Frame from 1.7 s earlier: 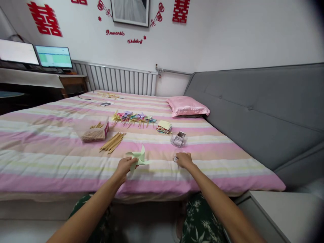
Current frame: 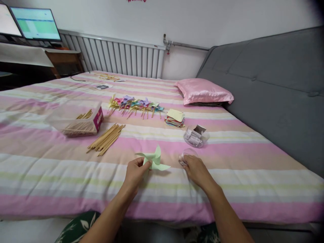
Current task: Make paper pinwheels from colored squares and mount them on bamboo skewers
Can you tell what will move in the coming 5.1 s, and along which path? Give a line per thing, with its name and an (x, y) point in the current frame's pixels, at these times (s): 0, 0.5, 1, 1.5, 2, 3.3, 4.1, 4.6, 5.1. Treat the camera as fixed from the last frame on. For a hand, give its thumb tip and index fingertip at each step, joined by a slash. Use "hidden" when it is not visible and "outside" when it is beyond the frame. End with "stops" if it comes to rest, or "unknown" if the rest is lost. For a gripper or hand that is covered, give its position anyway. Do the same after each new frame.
right hand: (186, 165)/(183, 166) (182, 159)/(183, 164) stops

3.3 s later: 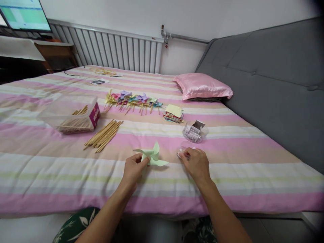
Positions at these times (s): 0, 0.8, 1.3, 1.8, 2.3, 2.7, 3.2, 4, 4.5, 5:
light green paper pinwheel: (152, 155) (153, 156) (153, 156) (153, 155) (153, 155) (141, 149) (143, 150) (147, 151) (149, 152) (152, 154)
left hand: (151, 157)/(149, 163) (151, 158)/(150, 163) (152, 158)/(150, 163) (152, 158)/(151, 163) (151, 158)/(149, 163) (141, 152)/(140, 156) (142, 153)/(141, 157) (147, 153)/(144, 160) (147, 154)/(145, 161) (151, 156)/(149, 163)
right hand: (182, 153)/(185, 158) (181, 154)/(185, 159) (181, 153)/(186, 159) (181, 154)/(185, 158) (181, 150)/(187, 151) (168, 160)/(168, 161) (170, 164)/(166, 157) (169, 160)/(166, 163) (170, 162)/(168, 164) (168, 159)/(166, 159)

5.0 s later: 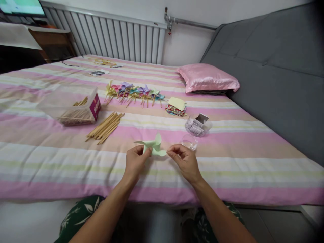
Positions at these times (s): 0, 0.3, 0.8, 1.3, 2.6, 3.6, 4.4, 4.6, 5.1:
light green paper pinwheel: (153, 146) (158, 149) (160, 149) (161, 150) (164, 153) (163, 155) stops
small metal thumbtack: (167, 151) hidden hidden hidden hidden hidden hidden hidden (161, 155)
left hand: (152, 148)/(151, 155) (159, 151)/(156, 159) (161, 154)/(151, 164) (162, 155)/(151, 164) (163, 156)/(160, 164) (163, 158)/(163, 156) (164, 157)/(161, 164) (165, 158)/(163, 164) (162, 156)/(160, 162)
right hand: (170, 151)/(168, 152) (163, 155)/(163, 155) (162, 156)/(161, 154) (163, 156)/(163, 156) (162, 156)/(162, 156) (162, 157)/(162, 156) (164, 155)/(163, 154) (164, 155)/(162, 153) (167, 154)/(165, 153)

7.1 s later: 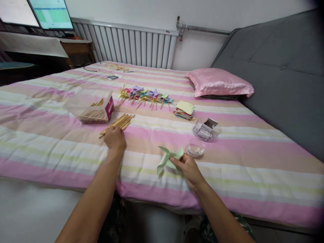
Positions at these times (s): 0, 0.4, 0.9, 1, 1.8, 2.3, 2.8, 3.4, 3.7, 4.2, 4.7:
light green paper pinwheel: (170, 158) (169, 158) (170, 158) (170, 158) (175, 167) (173, 164) (172, 163) stops
bamboo skewer: hidden hidden (124, 129) (126, 130) (162, 154) stops
left hand: (121, 131)/(122, 131) (119, 132)/(120, 132) (121, 129)/(123, 127) (128, 130)/(131, 127) (161, 155)/(162, 157) (162, 158)/(161, 160) (161, 161)/(161, 159) (161, 160)/(161, 158) stops
right hand: (170, 158)/(170, 156) (169, 158)/(169, 157) (170, 158)/(170, 157) (171, 157)/(171, 156) (177, 164)/(175, 163) stops

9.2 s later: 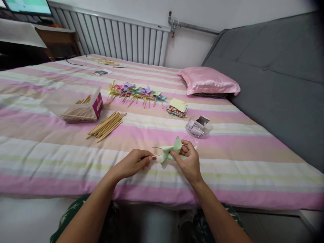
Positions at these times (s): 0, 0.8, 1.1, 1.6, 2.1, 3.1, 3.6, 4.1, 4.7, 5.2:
light green paper pinwheel: (170, 151) (168, 137) (168, 136) (173, 140) (179, 144) (177, 142) (172, 136) (173, 137) (174, 137) (178, 140)
bamboo skewer: (157, 156) (160, 152) (160, 150) (164, 154) (170, 159) (169, 157) (166, 151) (167, 151) (166, 149) (169, 151)
small metal thumbtack: hidden (168, 137) (168, 136) (173, 140) (174, 141) (177, 143) (172, 136) (173, 137) hidden hidden
left hand: (154, 158)/(156, 164) (165, 157)/(161, 161) (163, 156)/(162, 160) (166, 163)/(165, 162) (173, 167)/(171, 168) (173, 166)/(170, 166) (170, 158)/(169, 160) (169, 158)/(169, 161) (169, 158)/(165, 159) (170, 162)/(167, 163)
right hand: (171, 152)/(178, 143) (170, 152)/(169, 155) (173, 149)/(172, 153) (179, 147)/(179, 141) (178, 146)/(178, 149) (180, 146)/(177, 143) (178, 146)/(178, 149) (186, 143)/(185, 149) (178, 148)/(179, 144) (179, 148)/(180, 145)

